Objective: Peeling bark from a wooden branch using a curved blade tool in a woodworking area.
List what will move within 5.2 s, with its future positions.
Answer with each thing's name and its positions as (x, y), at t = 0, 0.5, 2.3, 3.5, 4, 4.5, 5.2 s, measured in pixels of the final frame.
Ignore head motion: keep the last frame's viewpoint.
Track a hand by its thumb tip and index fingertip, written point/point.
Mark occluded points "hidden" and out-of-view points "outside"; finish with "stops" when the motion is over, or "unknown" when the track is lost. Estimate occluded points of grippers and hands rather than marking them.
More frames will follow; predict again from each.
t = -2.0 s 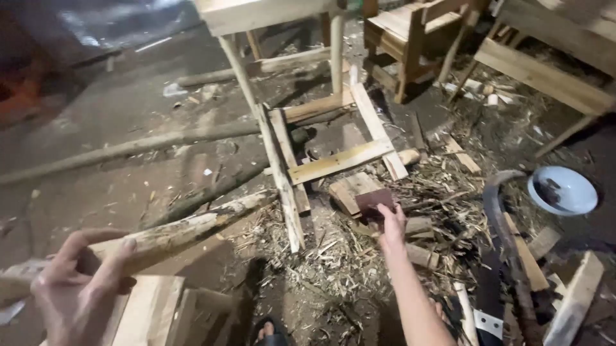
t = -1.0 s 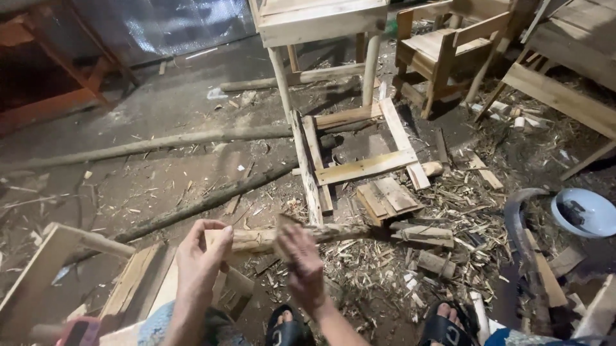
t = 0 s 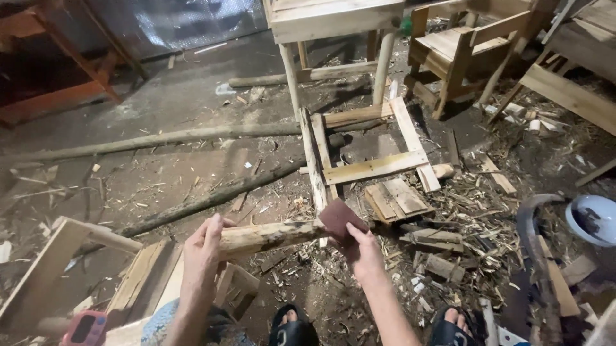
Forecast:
partly peeled wooden branch: (289, 233) (283, 238) (314, 251) (288, 233) (299, 225) (299, 229) (312, 234)
reddish-brown sandpaper piece: (342, 220) (295, 232) (350, 202) (301, 230) (344, 223) (318, 218) (336, 225)
left hand: (218, 221)/(233, 229) (241, 232)/(246, 213) unknown
right hand: (348, 228)/(345, 222) (307, 245)/(293, 227) (348, 220)/(332, 222) (330, 255)/(303, 223) (351, 251)/(343, 219) (329, 227)/(317, 212) (339, 245)/(330, 218)

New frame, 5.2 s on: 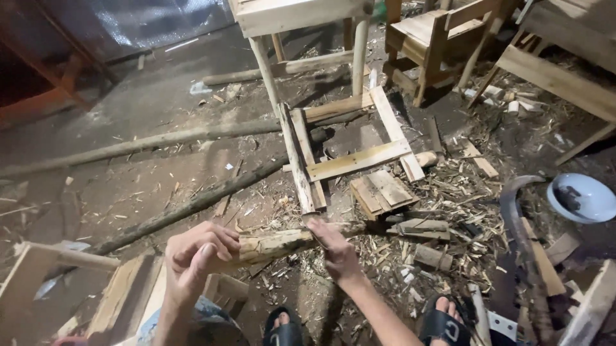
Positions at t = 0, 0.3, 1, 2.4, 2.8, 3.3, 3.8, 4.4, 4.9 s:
partly peeled wooden branch: (284, 242) (283, 245) (280, 250) (277, 236) (281, 237) (277, 236) (276, 247) (265, 233) (272, 223)
reddish-brown sandpaper piece: (314, 226) (317, 226) (334, 223) (398, 233) stops
curved blade sickle: (516, 229) (516, 229) (516, 229) (516, 229) (518, 229) (487, 171) (409, 133) (282, 242) (262, 248)
left hand: (217, 248)/(229, 262) (208, 254)/(221, 270) (206, 240)/(217, 259) (166, 208)/(181, 233) (174, 214)/(187, 232) (167, 214)/(181, 233) (168, 214)/(178, 231) stops
right hand: (318, 246)/(309, 217) (328, 249)/(311, 221) (349, 249)/(333, 221) (406, 237)/(426, 215) (524, 287)/(546, 273) (491, 212)/(499, 203) (430, 153)/(433, 145) (351, 274)/(337, 256) (337, 284)/(321, 267)

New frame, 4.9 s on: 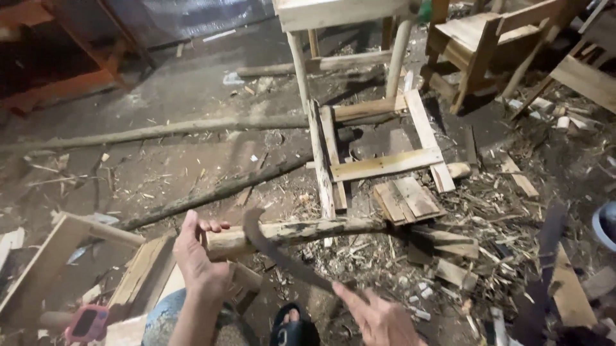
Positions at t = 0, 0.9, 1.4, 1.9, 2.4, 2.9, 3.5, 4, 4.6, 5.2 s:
partly peeled wooden branch: (294, 232) (298, 237) (301, 237) (299, 240) (299, 234) (298, 234) (297, 233) (296, 236) (296, 212) (301, 217)
curved blade sickle: (282, 259) (293, 260) (335, 244) (326, 252) (367, 239) (366, 248) (363, 242) (374, 239) (375, 246) (273, 232)
left hand: (189, 214)/(196, 229) (194, 212)/(201, 229) (202, 210)/(208, 230) (201, 211)/(206, 230) (197, 208)/(205, 227) (197, 211)/(203, 228) (195, 209)/(201, 225) (196, 210)/(202, 225) (205, 204)/(205, 196) (212, 209)/(212, 215)
right hand: (354, 304)/(339, 283) (363, 303)/(350, 279) (374, 296)/(362, 268) (375, 298)/(365, 272) (386, 288)/(382, 262) (382, 286)/(376, 261) (383, 289)/(378, 262) (396, 281)/(392, 255) (385, 284)/(385, 260) (325, 289)/(315, 267)

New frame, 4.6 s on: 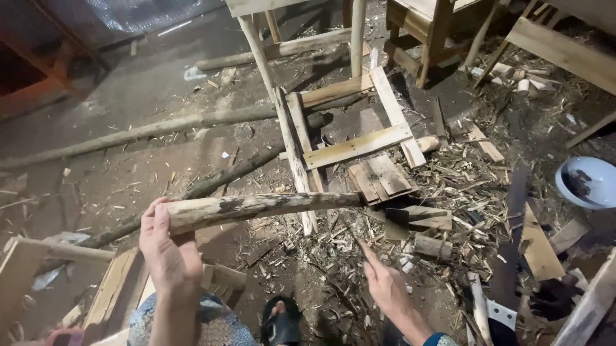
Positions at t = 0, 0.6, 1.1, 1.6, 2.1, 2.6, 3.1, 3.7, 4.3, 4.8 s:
partly peeled wooden branch: (262, 205) (267, 209) (267, 208) (270, 207) (272, 208) (276, 209) (273, 212) stops
curved blade sickle: (348, 229) (234, 229) (263, 224) (275, 218) (284, 219) (307, 219) (316, 218) (319, 225) (312, 224) (337, 212)
left hand: (160, 208)/(161, 200) (168, 212)/(170, 218) (171, 215)/(168, 220) (177, 215)/(173, 216) (181, 216)/(176, 214) (186, 220)/(182, 216) (185, 228)/(179, 222) (176, 225)/(172, 221) (179, 226)/(172, 224) (188, 233)/(183, 222)
right hand: (365, 264)/(363, 240) (302, 278)/(287, 258) (319, 281)/(303, 255) (331, 268)/(313, 244) (332, 270)/(320, 245) (344, 262)/(333, 239) (350, 264)/(338, 239) (351, 265)/(340, 239) (357, 265)/(343, 239) (361, 256)/(356, 232)

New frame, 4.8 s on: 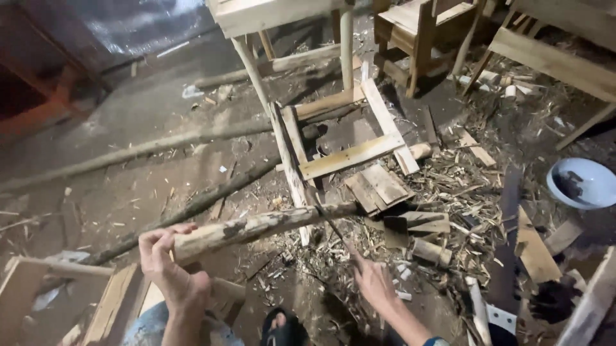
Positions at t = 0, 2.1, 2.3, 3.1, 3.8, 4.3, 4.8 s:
partly peeled wooden branch: (262, 226) hidden (344, 270) (251, 225) (251, 229) (253, 226) (253, 231)
curved blade sickle: (330, 223) (364, 234) (362, 232) (224, 249) (243, 251) (247, 248) (260, 244)
right hand: (355, 265)/(349, 242) (373, 272)/(373, 251) (371, 272)/(370, 250) (303, 294)/(282, 274) (316, 295)/(296, 271) (314, 297)/(296, 274) (321, 291)/(322, 291)

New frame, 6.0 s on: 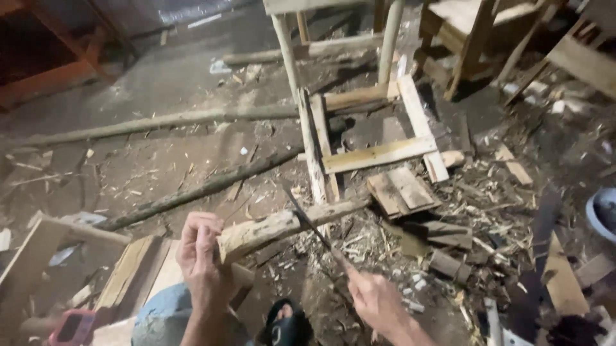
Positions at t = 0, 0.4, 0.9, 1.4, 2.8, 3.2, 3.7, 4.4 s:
partly peeled wooden branch: (287, 223) (293, 225) (300, 221) (307, 222) (284, 212) stops
curved blade sickle: (308, 222) (321, 230) (296, 235) (354, 214) (297, 220) (304, 218) (310, 217) (300, 217)
left hand: (216, 229)/(225, 237) (230, 232)/(237, 237) (235, 233)/(233, 247) (222, 231)/(235, 248) (197, 215)/(198, 215) (198, 216)/(195, 217) (199, 216)/(210, 209) (196, 218)/(206, 215)
right hand: (353, 280)/(338, 253) (359, 289)/(360, 287) (357, 286)/(346, 265) (380, 261)/(376, 245) (344, 274)/(329, 251) (345, 277)/(333, 251) (346, 273)/(334, 249) (342, 273)/(330, 248)

